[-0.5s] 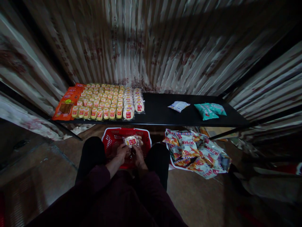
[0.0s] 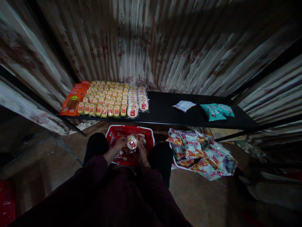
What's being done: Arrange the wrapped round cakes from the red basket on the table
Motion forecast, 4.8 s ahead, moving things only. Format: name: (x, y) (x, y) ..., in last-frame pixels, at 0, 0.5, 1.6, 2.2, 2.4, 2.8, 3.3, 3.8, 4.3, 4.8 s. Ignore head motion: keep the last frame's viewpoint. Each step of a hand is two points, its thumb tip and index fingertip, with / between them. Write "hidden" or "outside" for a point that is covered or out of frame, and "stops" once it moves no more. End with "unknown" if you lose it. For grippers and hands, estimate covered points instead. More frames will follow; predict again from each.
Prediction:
wrapped round white cake with red label: (132, 143) (133, 141) (142, 134) (148, 125) (150, 120) (149, 114) (146, 112) stops
right hand: (137, 143)/(138, 143) (138, 142)/(139, 140) (147, 135)/(147, 133) (154, 124)/(153, 123) (155, 120)/(154, 119) (154, 113)/(153, 112) (151, 110)/(150, 109) (150, 110)/(151, 108) (148, 110)/(151, 108) (148, 112)/(149, 109)

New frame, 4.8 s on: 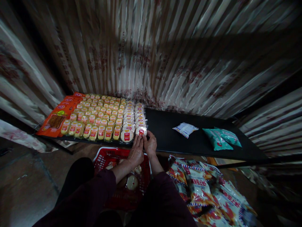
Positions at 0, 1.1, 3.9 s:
left hand: (140, 151)/(144, 139) (130, 155)/(134, 144) (124, 165)/(123, 165)
right hand: (144, 135)/(146, 132) (146, 139)/(147, 135) (124, 173)/(125, 166)

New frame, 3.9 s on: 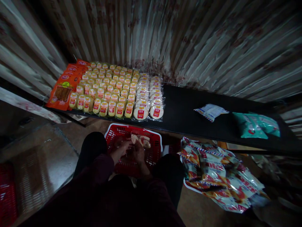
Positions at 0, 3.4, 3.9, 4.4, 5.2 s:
wrapped round white cake with red label: (134, 139) (138, 149) stops
left hand: (135, 141)/(134, 142) (135, 149)/(136, 147) unknown
right hand: (134, 148)/(135, 142) (143, 152)/(143, 146) (142, 154)/(143, 147) (141, 156)/(142, 148) (141, 157)/(143, 147)

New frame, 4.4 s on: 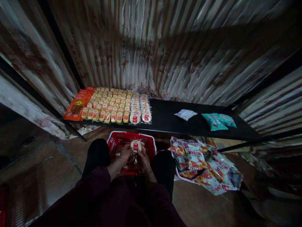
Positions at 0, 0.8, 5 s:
wrapped round white cake with red label: (136, 146) (136, 146) (143, 145)
left hand: (134, 148)/(133, 147) (132, 150)/(134, 148) (141, 149)/(140, 148)
right hand: (138, 150)/(138, 146) (138, 152)/(139, 146) (148, 145)/(147, 144)

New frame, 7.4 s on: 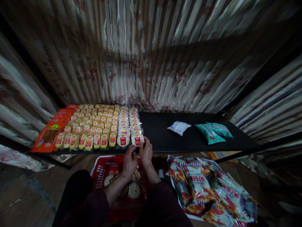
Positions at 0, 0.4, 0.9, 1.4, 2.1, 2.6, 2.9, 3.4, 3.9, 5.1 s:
wrapped round white cake with red label: (137, 139) (137, 139) (137, 138) (136, 136) (136, 134) (136, 133) stops
left hand: (134, 154)/(137, 148) (134, 155)/(138, 145) (136, 152)/(139, 144) (135, 152)/(137, 145) (134, 150)/(137, 143) (138, 148)/(139, 140) (142, 147)/(143, 138) (143, 145)/(144, 134) stops
right hand: (142, 141)/(144, 137) (141, 142)/(142, 139) (141, 142)/(142, 137) (140, 135)/(143, 129) (139, 134)/(144, 129) (142, 130)/(145, 127) (144, 126)/(145, 123) (142, 119)/(141, 118) (139, 117)/(138, 116) (138, 110)/(137, 110)

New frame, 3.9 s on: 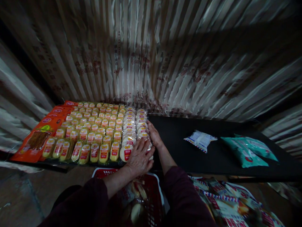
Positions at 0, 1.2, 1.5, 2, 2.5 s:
wrapped round white cake with red label: (145, 144) (145, 143) (145, 143) (145, 144) (145, 151)
left hand: (153, 162)/(155, 148) (153, 161)/(154, 146) (153, 160)/(153, 146) (152, 160)/(155, 146) (149, 181)/(152, 164)
right hand: (149, 123)/(147, 121) (148, 113)/(146, 113) (146, 114)/(144, 113) (151, 116)/(149, 114) (160, 157)/(157, 149)

